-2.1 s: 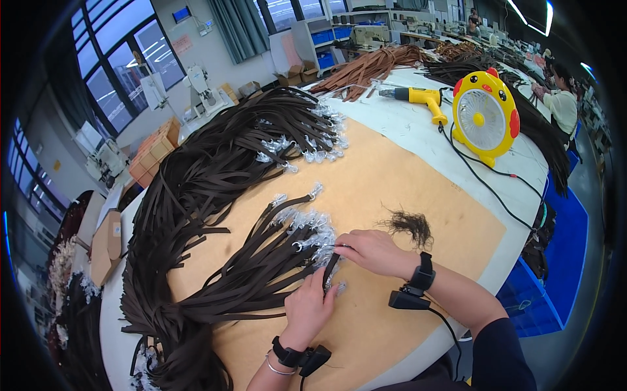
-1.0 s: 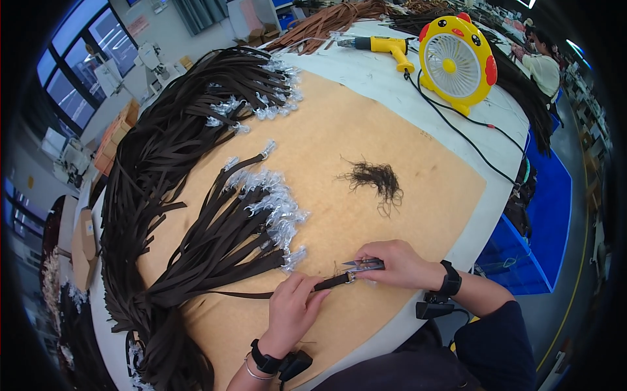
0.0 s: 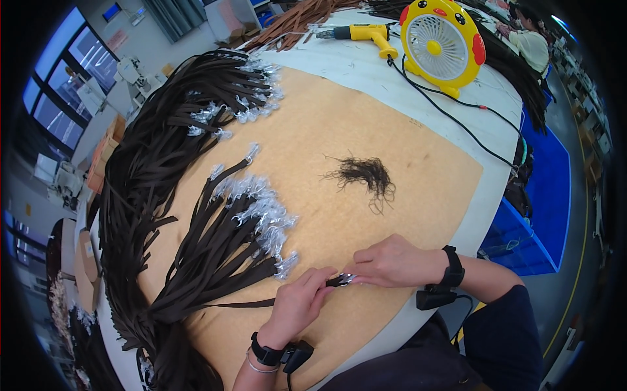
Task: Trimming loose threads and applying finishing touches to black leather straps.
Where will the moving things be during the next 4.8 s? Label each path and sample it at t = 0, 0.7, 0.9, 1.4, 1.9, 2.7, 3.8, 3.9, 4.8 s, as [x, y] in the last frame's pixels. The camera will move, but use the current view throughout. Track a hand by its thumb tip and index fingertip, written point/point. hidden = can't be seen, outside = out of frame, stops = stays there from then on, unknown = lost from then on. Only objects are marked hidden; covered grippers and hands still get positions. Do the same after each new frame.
metal thread snips: [347, 277] [339, 278] [339, 278] [337, 279] stops
right hand: [354, 286]/[352, 275] [349, 285]/[350, 275] [349, 284]/[349, 275] [348, 284]/[348, 276] [347, 285]/[343, 275] [347, 287]/[344, 279] [346, 288]/[347, 282] stops

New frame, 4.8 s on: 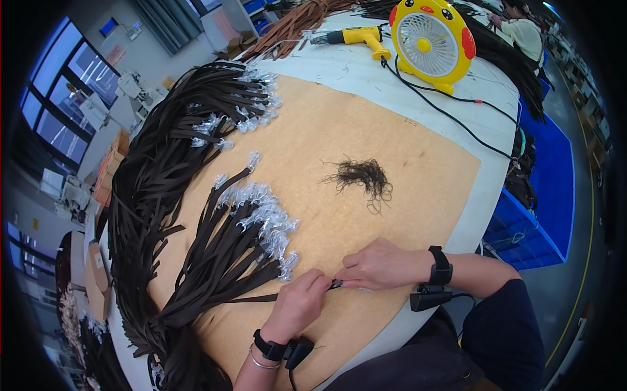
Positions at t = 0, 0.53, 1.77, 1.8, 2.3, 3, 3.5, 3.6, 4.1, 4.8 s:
metal thread snips: [338, 282] [344, 272] [358, 275] [356, 281] [360, 280] [346, 287] [344, 287] [340, 287] [352, 277] [344, 293]
black leather strap with clasp: [262, 298] [261, 303] [234, 322] [238, 320] [247, 316] [248, 311] [248, 311] [248, 311] [252, 314] [259, 309]
left hand: [327, 287]/[327, 284] [311, 270]/[313, 262] [310, 299]/[308, 293] [312, 301]/[310, 295] [336, 302]/[330, 289] [328, 293]/[328, 289] [329, 297]/[324, 288] [329, 297]/[323, 288] [334, 297]/[341, 280] [332, 294]/[332, 291]
right hand: [345, 289]/[344, 280] [344, 284]/[346, 277] [360, 277]/[355, 269] [361, 278]/[355, 270] [358, 289]/[355, 280] [350, 294]/[349, 281] [349, 294]/[347, 281] [347, 295]/[343, 282] [360, 285]/[359, 273] [353, 297]/[353, 286]

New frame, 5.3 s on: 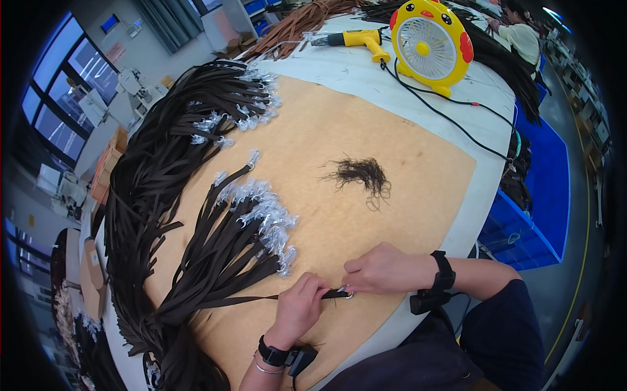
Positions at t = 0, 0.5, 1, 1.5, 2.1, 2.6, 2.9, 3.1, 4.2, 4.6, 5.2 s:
metal thread snips: [343, 289] [338, 291] [346, 270] [321, 262] [313, 292] [300, 265] [308, 282] [303, 239] [287, 235] [326, 240] [316, 256]
black leather strap with clasp: [262, 297] [260, 296] [246, 305] [246, 305] [234, 317] [290, 316] stops
black leather strap with clasp: hidden hidden hidden hidden hidden hidden [270, 288] [229, 285] [244, 303] [241, 290] [246, 288]
left hand: [326, 290]/[326, 286] [327, 294]/[327, 291] [316, 271]/[316, 267] [295, 296]/[299, 280] [298, 310]/[295, 307] [268, 287]/[263, 272] [267, 279]/[261, 260] [272, 271]/[265, 255] [282, 284]/[280, 284] [293, 266]/[291, 260] [301, 261]/[301, 259]
right hand: [351, 292]/[351, 285] [347, 294]/[350, 285] [346, 279]/[347, 272] [321, 272]/[326, 276] [310, 301]/[315, 293] [298, 272]/[295, 259] [314, 281]/[304, 276] [314, 241]/[306, 235] [286, 242]/[276, 230] [317, 253]/[318, 242] [324, 262]/[321, 252]

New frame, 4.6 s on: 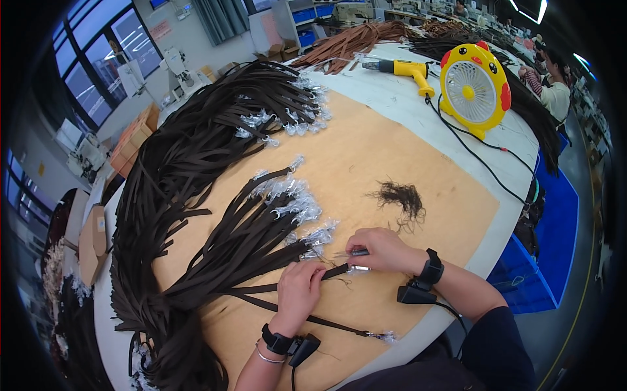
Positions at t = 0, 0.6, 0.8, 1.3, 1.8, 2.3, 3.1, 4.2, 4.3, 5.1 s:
metal thread snips: [358, 253] [347, 267] [345, 267] [345, 268] [342, 270] [345, 269] [357, 263] [358, 270] [358, 270] [354, 273]
left hand: [322, 273]/[320, 268] [332, 269]/[332, 267] [331, 270]/[332, 268] [332, 270]/[333, 266] [331, 270]/[330, 267] [331, 270]/[330, 267] [318, 263]/[316, 247] [342, 284]/[340, 276] stops
right hand: [348, 264]/[349, 255] [354, 274]/[352, 264] [353, 274]/[351, 264] [353, 273]/[353, 264] [353, 276]/[354, 268] [352, 272]/[351, 264] [355, 275]/[361, 263] [363, 278]/[360, 268] [364, 278]/[361, 267] [359, 280]/[360, 271]

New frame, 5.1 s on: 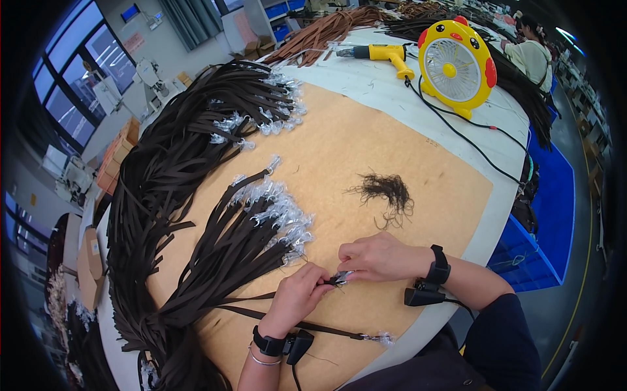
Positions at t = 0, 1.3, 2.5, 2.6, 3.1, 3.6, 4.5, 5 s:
metal thread snips: [344, 275] [337, 279] [357, 225] [362, 214] [346, 204] [339, 222] [299, 264] [336, 282]
black leather strap with clasp: [265, 297] [268, 293] [250, 311] [248, 312] [294, 353] stops
loose dark thread: hidden hidden [318, 263] [318, 263] [323, 231] [320, 243] [335, 231] [335, 231]
left hand: [331, 287]/[325, 279] [326, 281]/[322, 277] [299, 300]/[304, 295] [301, 307]/[306, 303] [278, 285]/[273, 270] [267, 253]/[268, 254] [302, 296]/[284, 279] [309, 307]/[299, 296]
right hand: [349, 281]/[350, 272] [345, 282]/[344, 276] [363, 234]/[362, 225] [365, 221]/[365, 214] [338, 214]/[333, 221] [334, 231]/[333, 233] [304, 280]/[309, 270] [329, 295]/[331, 282]

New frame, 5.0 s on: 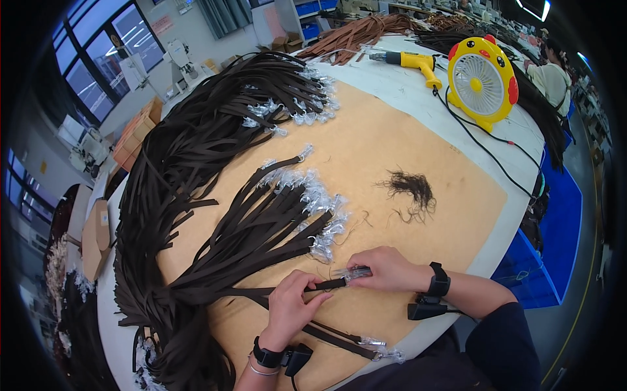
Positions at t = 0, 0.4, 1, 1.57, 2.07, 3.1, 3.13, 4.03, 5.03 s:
metal thread snips: [357, 272] [340, 267] [341, 275] [340, 279] [337, 279] [350, 278] [351, 276] [359, 271] [359, 273]
black leather strap with clasp: [260, 291] [269, 290] [271, 288] [273, 286] [271, 287] [255, 292] [255, 292] [266, 289] [266, 290]
left hand: [328, 294]/[319, 282] [335, 288]/[326, 284] [330, 288]/[327, 286] [330, 289]/[329, 285] [329, 287]/[325, 282] [319, 289]/[317, 282] [318, 285]/[315, 279] [331, 286]/[330, 279] [333, 289]/[326, 280]
right hand: [349, 283]/[351, 271] [348, 277]/[346, 265] [349, 284]/[342, 269] [351, 284]/[345, 275] [350, 284]/[345, 274] [351, 285]/[354, 275] [352, 284]/[354, 275] [359, 276]/[360, 271] [362, 278]/[356, 273]

